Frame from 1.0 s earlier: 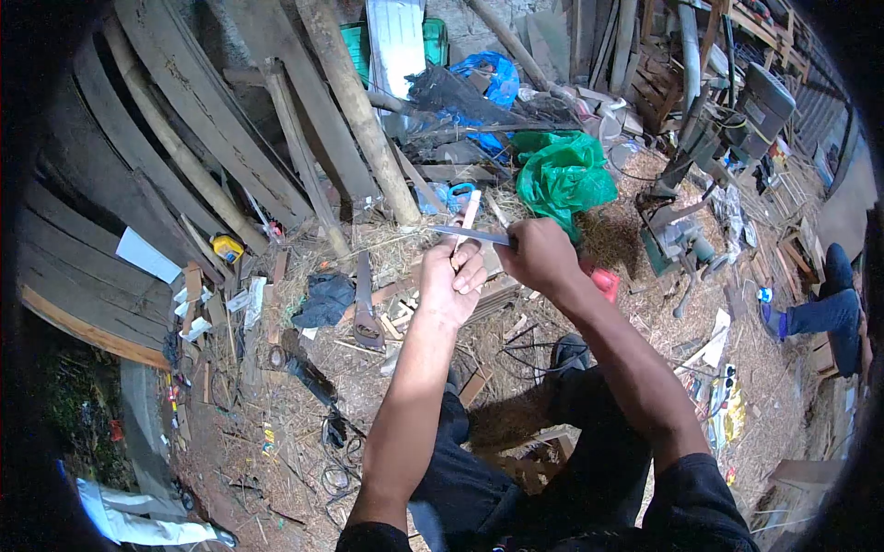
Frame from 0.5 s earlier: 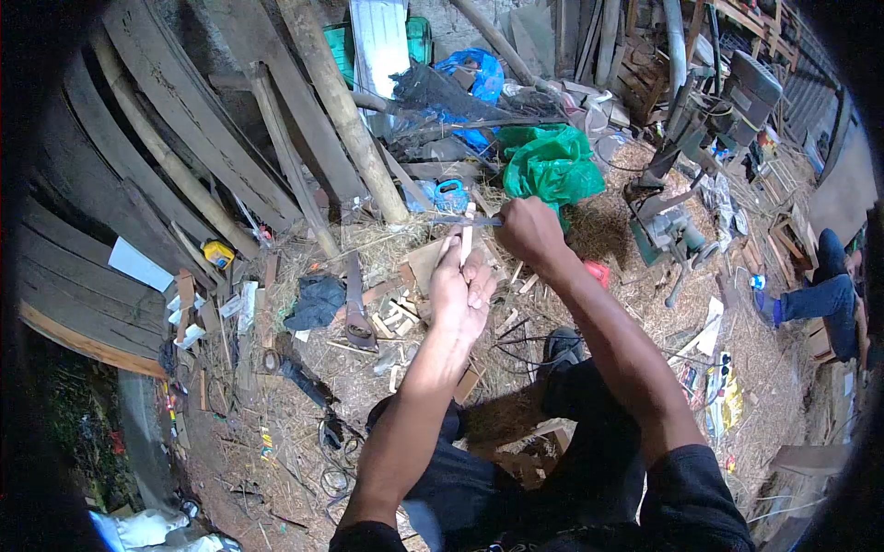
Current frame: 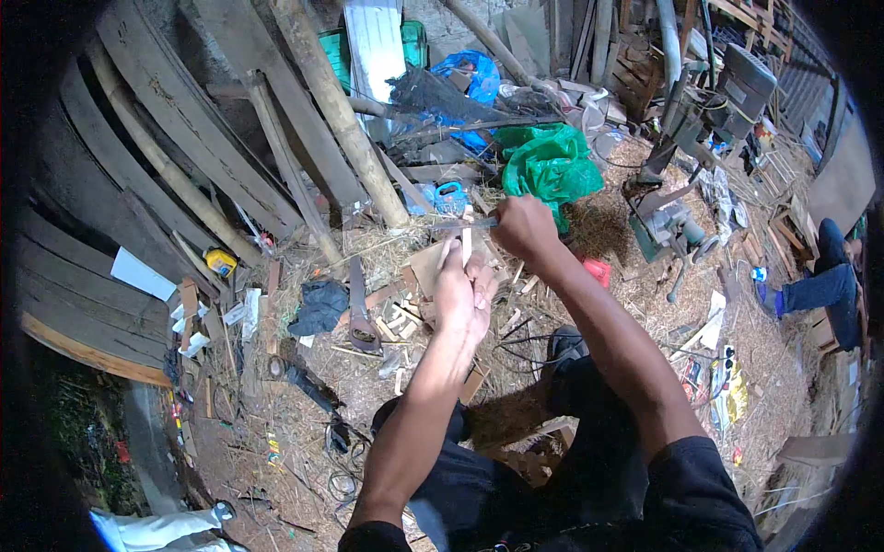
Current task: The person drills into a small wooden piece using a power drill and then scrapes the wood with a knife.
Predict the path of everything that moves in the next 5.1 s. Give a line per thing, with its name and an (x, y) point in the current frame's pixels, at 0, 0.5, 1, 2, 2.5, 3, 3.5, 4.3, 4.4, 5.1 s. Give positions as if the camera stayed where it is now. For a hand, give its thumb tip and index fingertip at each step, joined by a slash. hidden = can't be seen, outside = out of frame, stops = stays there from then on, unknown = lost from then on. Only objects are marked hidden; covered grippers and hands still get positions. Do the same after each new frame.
small pale wooden stick: (467, 237) (458, 228) (467, 207) (435, 216) (430, 223) (433, 232) (427, 244) (442, 225) stops
steel-bladed knife: (477, 224) (485, 214) (521, 170) (592, 158) (486, 216) (464, 215) (453, 226) (455, 206) stops
left hand: (452, 243)/(463, 235) (445, 231)/(456, 213) (465, 211)/(457, 188) (442, 227)/(431, 199) (418, 225)/(432, 209) (421, 228)/(440, 211) (418, 233)/(438, 223) (431, 226)/(455, 213) (430, 226)/(455, 213) (425, 229)/(442, 211)
right hand: (499, 218)/(505, 223) (492, 230)/(502, 232) (477, 203)/(477, 209) (540, 162)/(540, 169) (498, 223)/(503, 218) (489, 238)/(508, 236) (478, 254)/(490, 270) (489, 236)/(485, 216) (487, 234)/(483, 216) (494, 233)/(491, 216)

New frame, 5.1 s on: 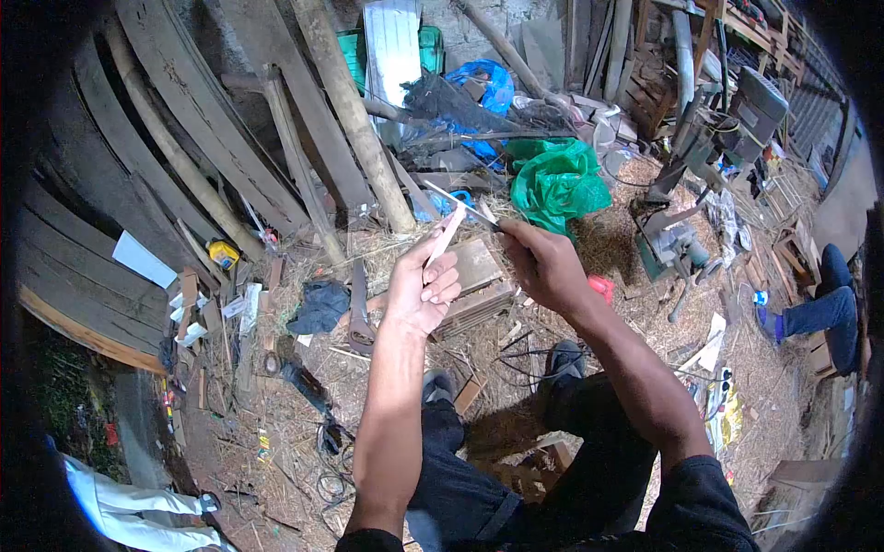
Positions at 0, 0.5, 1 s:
left hand: (435, 237)/(453, 220) (431, 241)/(448, 234) (445, 246)/(460, 239)
right hand: (504, 245)/(502, 227) (503, 248)/(495, 232) (493, 260)/(482, 235)

